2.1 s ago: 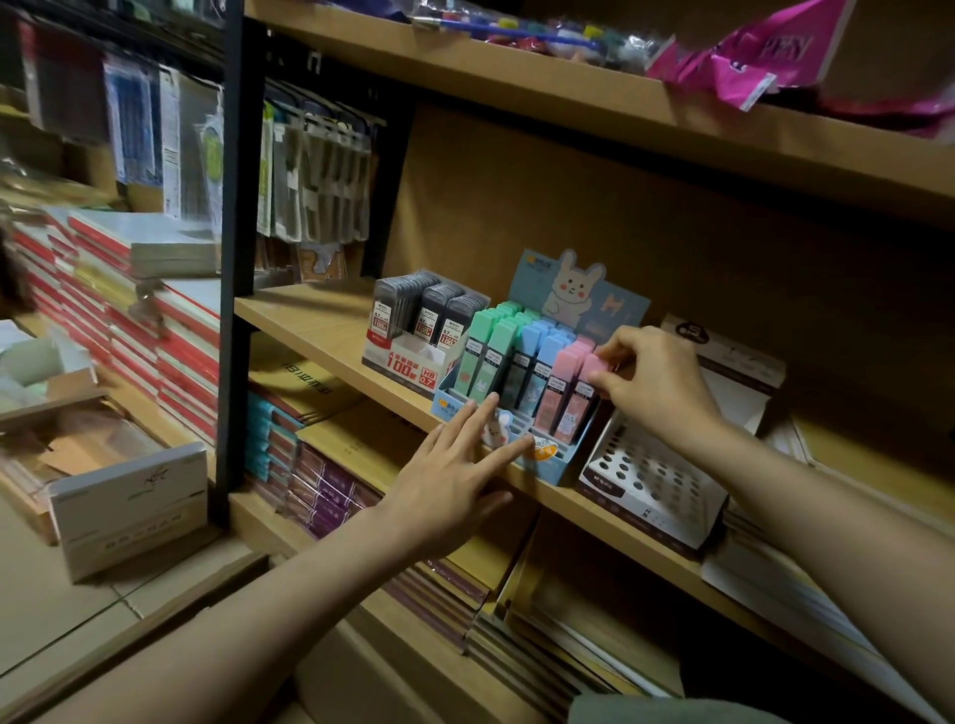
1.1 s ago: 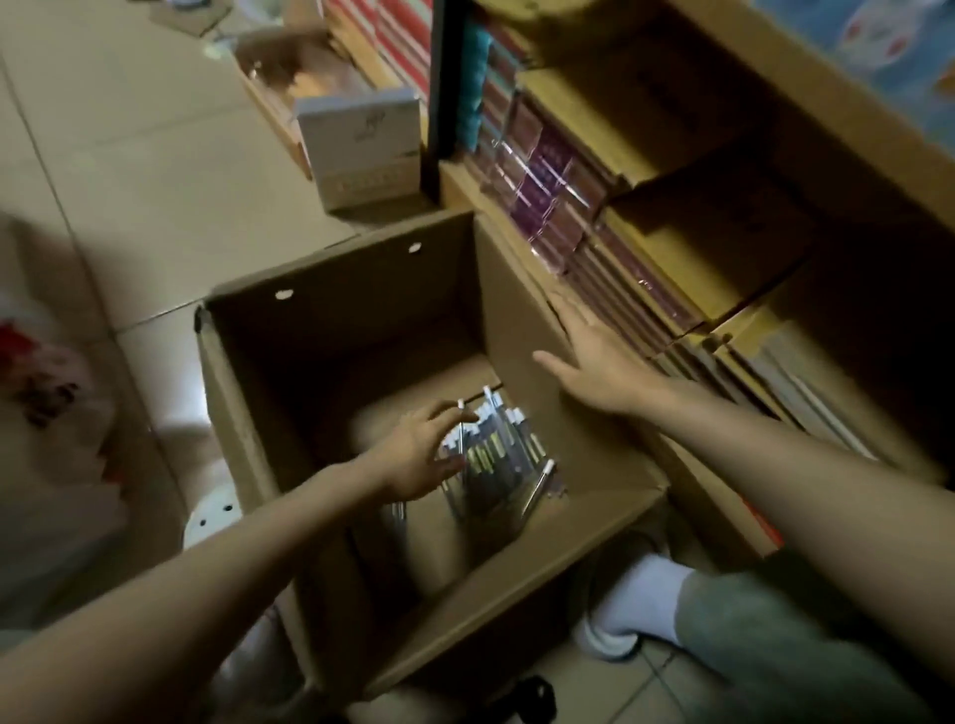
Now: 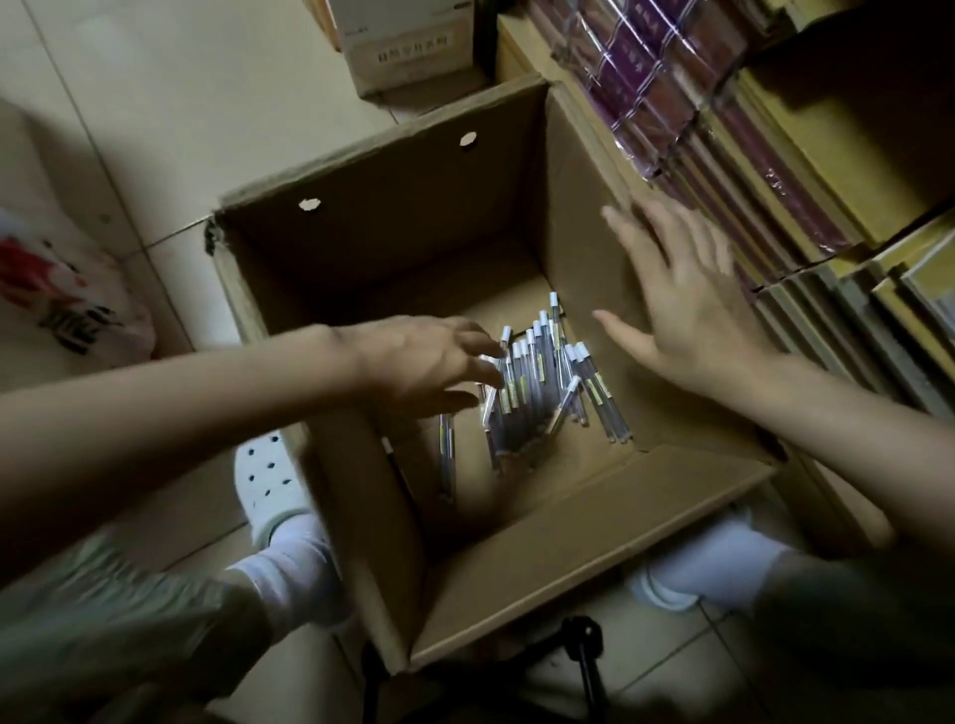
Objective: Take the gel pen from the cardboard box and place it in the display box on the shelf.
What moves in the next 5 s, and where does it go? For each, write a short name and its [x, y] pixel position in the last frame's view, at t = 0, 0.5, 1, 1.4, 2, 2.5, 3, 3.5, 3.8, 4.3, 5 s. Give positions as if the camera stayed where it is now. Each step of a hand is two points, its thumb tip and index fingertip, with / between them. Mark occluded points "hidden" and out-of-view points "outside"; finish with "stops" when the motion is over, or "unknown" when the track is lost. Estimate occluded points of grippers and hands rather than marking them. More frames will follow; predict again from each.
white-capped gel pen: hidden hidden hidden hidden hidden hidden hidden [548, 350] [575, 327] outside hidden
white-capped gel pen: hidden hidden hidden hidden hidden hidden hidden [539, 356] [561, 332] outside hidden
bunch of white-capped gel pens: hidden hidden hidden hidden hidden hidden [481, 400] [449, 391] [477, 344] outside hidden
left hand: [482, 397]/[511, 382] [282, 433]/[319, 412] [299, 451]/[325, 422] [399, 446]/[436, 400] [500, 409]/[456, 383] [499, 391]/[463, 376] [488, 386]/[487, 379] [425, 351]/[425, 356] [487, 275]/[498, 296] unknown
right hand: [597, 306]/[607, 207] [458, 500]/[422, 472] [456, 501]/[426, 460] [489, 438]/[460, 395] [497, 406]/[529, 352] [527, 371]/[554, 341] [532, 366]/[539, 365] [533, 349]/[538, 347] [557, 320]/[562, 312] unknown

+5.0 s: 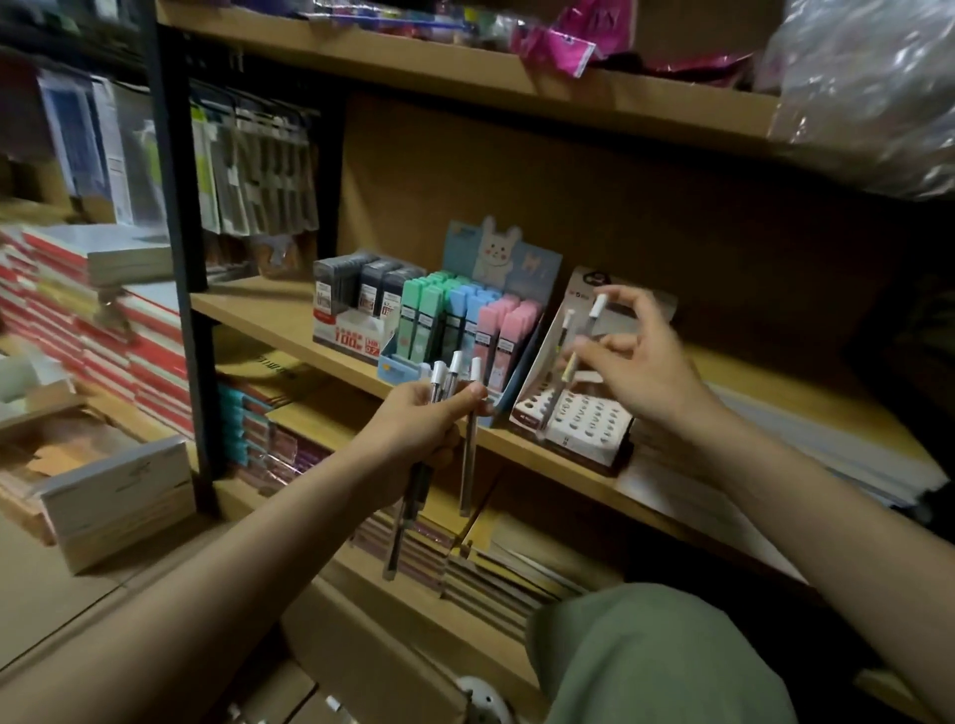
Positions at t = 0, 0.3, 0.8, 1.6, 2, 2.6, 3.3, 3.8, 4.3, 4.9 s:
white-capped gel pen: [575, 358] [580, 329] [564, 335] [560, 336] [551, 347] [541, 347] stops
white-capped gel pen: [470, 436] [474, 423] [469, 432] [468, 438] [464, 435] [463, 414] [560, 323] [556, 340] [548, 339] [540, 350]
bunch of white-capped gel pens: [422, 455] [435, 442] [434, 452] [434, 457] [431, 455] [426, 441] [420, 455] [417, 450] [422, 457] [419, 436]
left hand: [479, 385]/[487, 410] [484, 375]/[493, 400] [479, 384]/[486, 407] [482, 387]/[486, 411] [477, 386]/[482, 408] [484, 380]/[490, 390] [458, 376]/[467, 404] [452, 371]/[464, 394] [459, 378]/[471, 401] [444, 351]/[454, 373]
right hand: [574, 343]/[590, 288] [586, 306]/[599, 270] [571, 316]/[574, 285] [567, 312]/[575, 282] [567, 303]/[570, 293] [477, 359]/[471, 359] [582, 282]/[574, 269] [580, 297]/[572, 286] [567, 295]/[565, 278] [551, 315]/[552, 290]

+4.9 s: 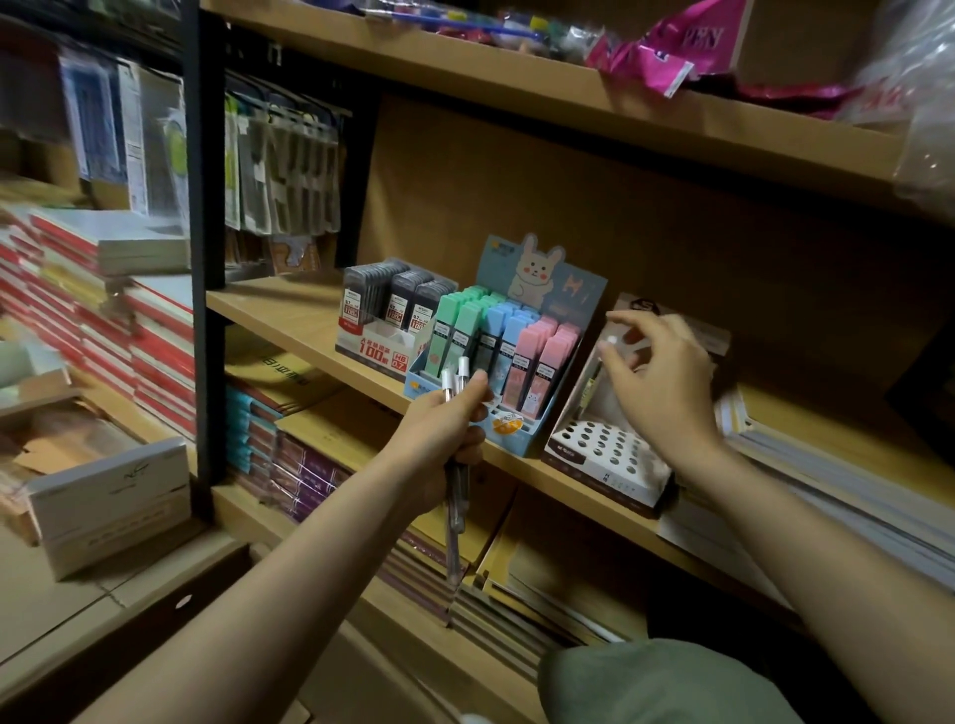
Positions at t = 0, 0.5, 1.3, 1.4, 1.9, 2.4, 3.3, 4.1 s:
white-capped gel pen: hidden hidden [516, 428] [528, 432] [610, 365] [600, 376] hidden [597, 379]
white-capped gel pen: hidden hidden hidden hidden hidden hidden [531, 421] [655, 366]
bunch of white-capped gel pens: [455, 466] [420, 412] [452, 450] [466, 451] [484, 463] [498, 470] [499, 467] [520, 474]
left hand: [487, 375]/[495, 400] [392, 324]/[409, 346] [526, 423]/[518, 439] [538, 429]/[532, 444] [516, 412]/[531, 414] [536, 433]/[547, 418] [544, 417]/[565, 415] [556, 433]/[567, 431]
right hand: [603, 344]/[604, 316] [477, 521]/[454, 485] [556, 378]/[546, 358] [537, 373]/[535, 337] [619, 334]/[624, 310] [608, 344]/[612, 320] [555, 380]/[550, 353] [675, 326]/[685, 300]

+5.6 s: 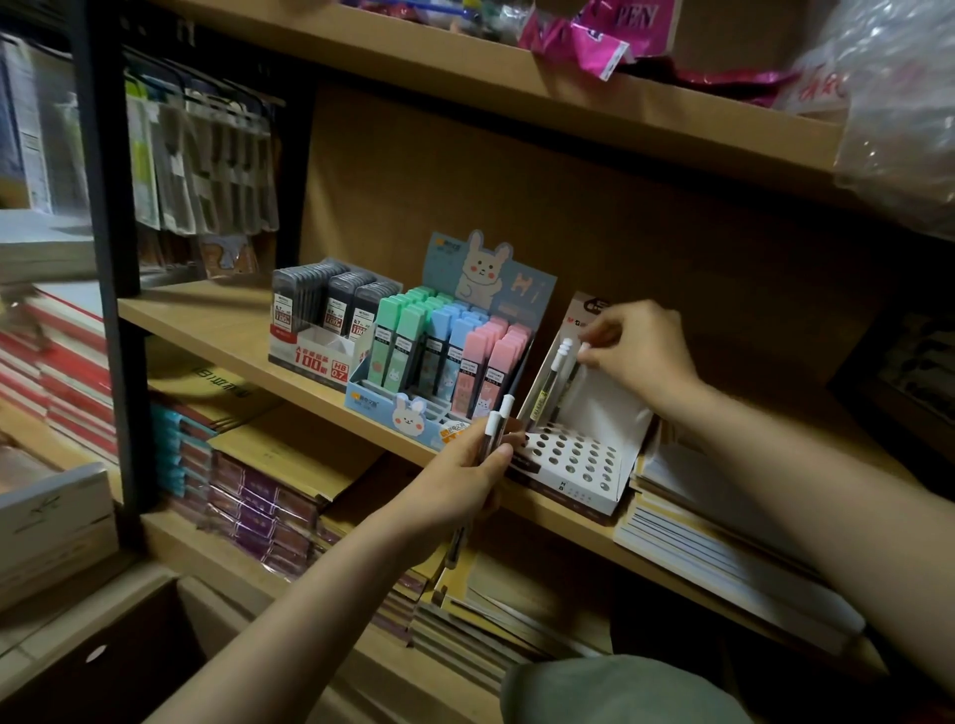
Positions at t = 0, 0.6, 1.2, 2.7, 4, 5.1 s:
white-capped gel pen: hidden [509, 442] [584, 371] hidden hidden hidden
bunch of white-capped gel pens: [477, 475] [492, 474] [469, 467] [522, 430] [562, 393] hidden
left hand: [510, 442]/[533, 429] [529, 450]/[554, 443] [493, 460]/[505, 414] [524, 443]/[535, 436] [526, 512]/[545, 451] outside
right hand: [577, 351]/[578, 334] [514, 381]/[513, 359] [595, 332]/[598, 311] [532, 386]/[532, 358] [579, 357]/[580, 343] outside

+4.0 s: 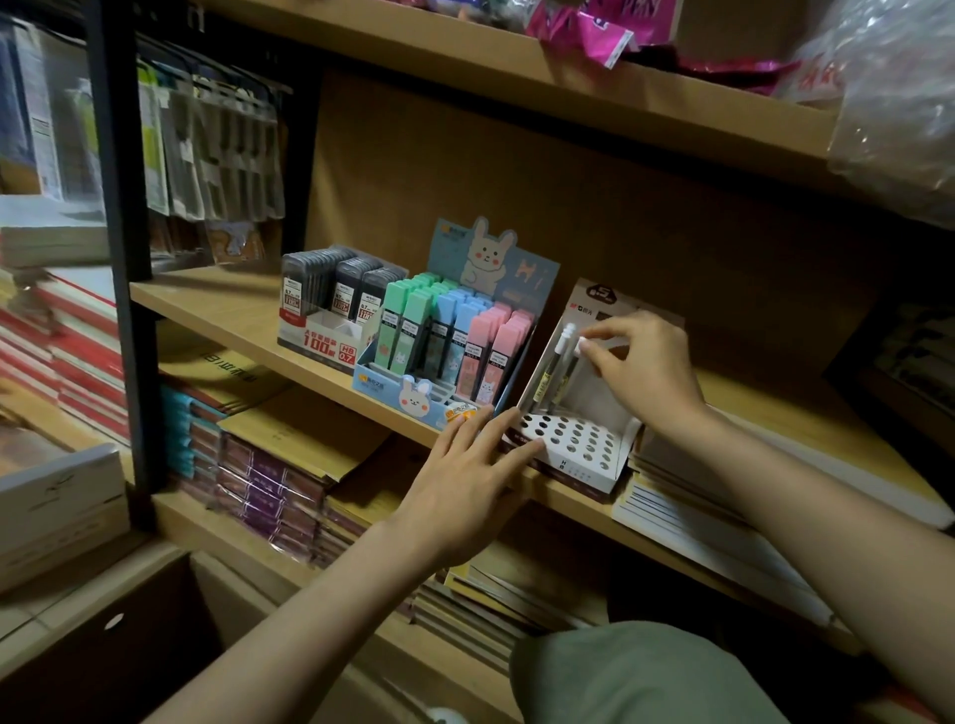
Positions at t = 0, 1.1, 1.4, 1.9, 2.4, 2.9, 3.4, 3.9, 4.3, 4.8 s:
white-capped gel pen: hidden hidden hidden hidden outside [258, 717] [442, 478] [533, 436] [598, 364] [567, 373]
white-capped gel pen: hidden hidden hidden hidden outside outside [431, 479] [525, 437] [501, 427] [493, 421]
white-capped gel pen: hidden hidden hidden hidden hidden hidden [373, 481] [471, 426] [454, 421] [450, 418]
bunch of white-capped gel pens: hidden hidden hidden outside outside outside [351, 565] [460, 498] [448, 491] [450, 484]
left hand: [528, 489]/[547, 431] outside outside outside outside outside [436, 532]/[424, 523] [526, 482]/[523, 479] [498, 461]/[491, 464] [497, 451]/[487, 459]
right hand: [580, 341]/[582, 328] outside outside outside outside [231, 714]/[243, 697] [426, 466]/[430, 457] [547, 394]/[554, 362] [602, 340]/[621, 304] [572, 359]/[579, 333]

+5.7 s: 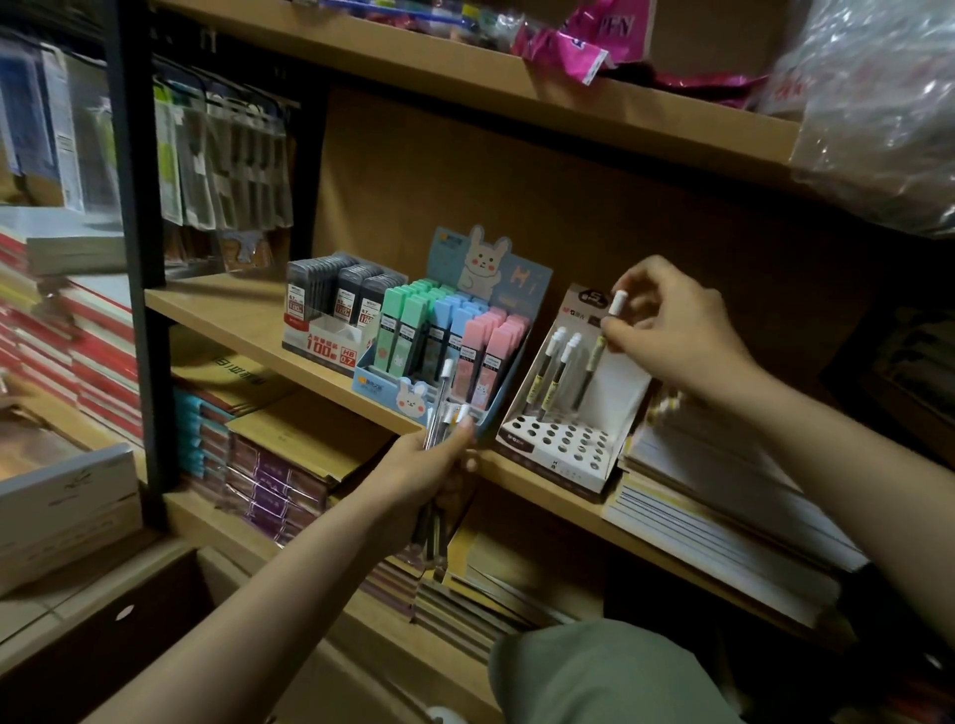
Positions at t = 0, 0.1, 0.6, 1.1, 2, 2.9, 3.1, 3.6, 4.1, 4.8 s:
white-capped gel pen: [597, 352] [600, 352] [587, 363] [576, 372] hidden [568, 380] stops
white-capped gel pen: [434, 425] [438, 426] [447, 424] [459, 425] [505, 389] [584, 367] [573, 379] stops
white-capped gel pen: hidden hidden hidden hidden hidden hidden hidden [467, 444] [494, 412] [591, 367]
left hand: [477, 421]/[481, 448] [475, 420]/[483, 448] [479, 424]/[483, 451] [488, 431]/[493, 450] [496, 448]/[499, 455] [471, 430]/[475, 450] [482, 428]/[486, 442] [492, 420]/[494, 437] [492, 411]/[507, 415] [456, 423]/[463, 421]
right hand: [602, 323]/[613, 293] [605, 323]/[613, 293] [593, 337]/[605, 314] [591, 325]/[591, 321] [539, 328]/[532, 318] [596, 323]/[603, 309] [583, 338]/[590, 329] [583, 327]/[585, 306] [504, 369]/[504, 344] [597, 331]/[611, 316]

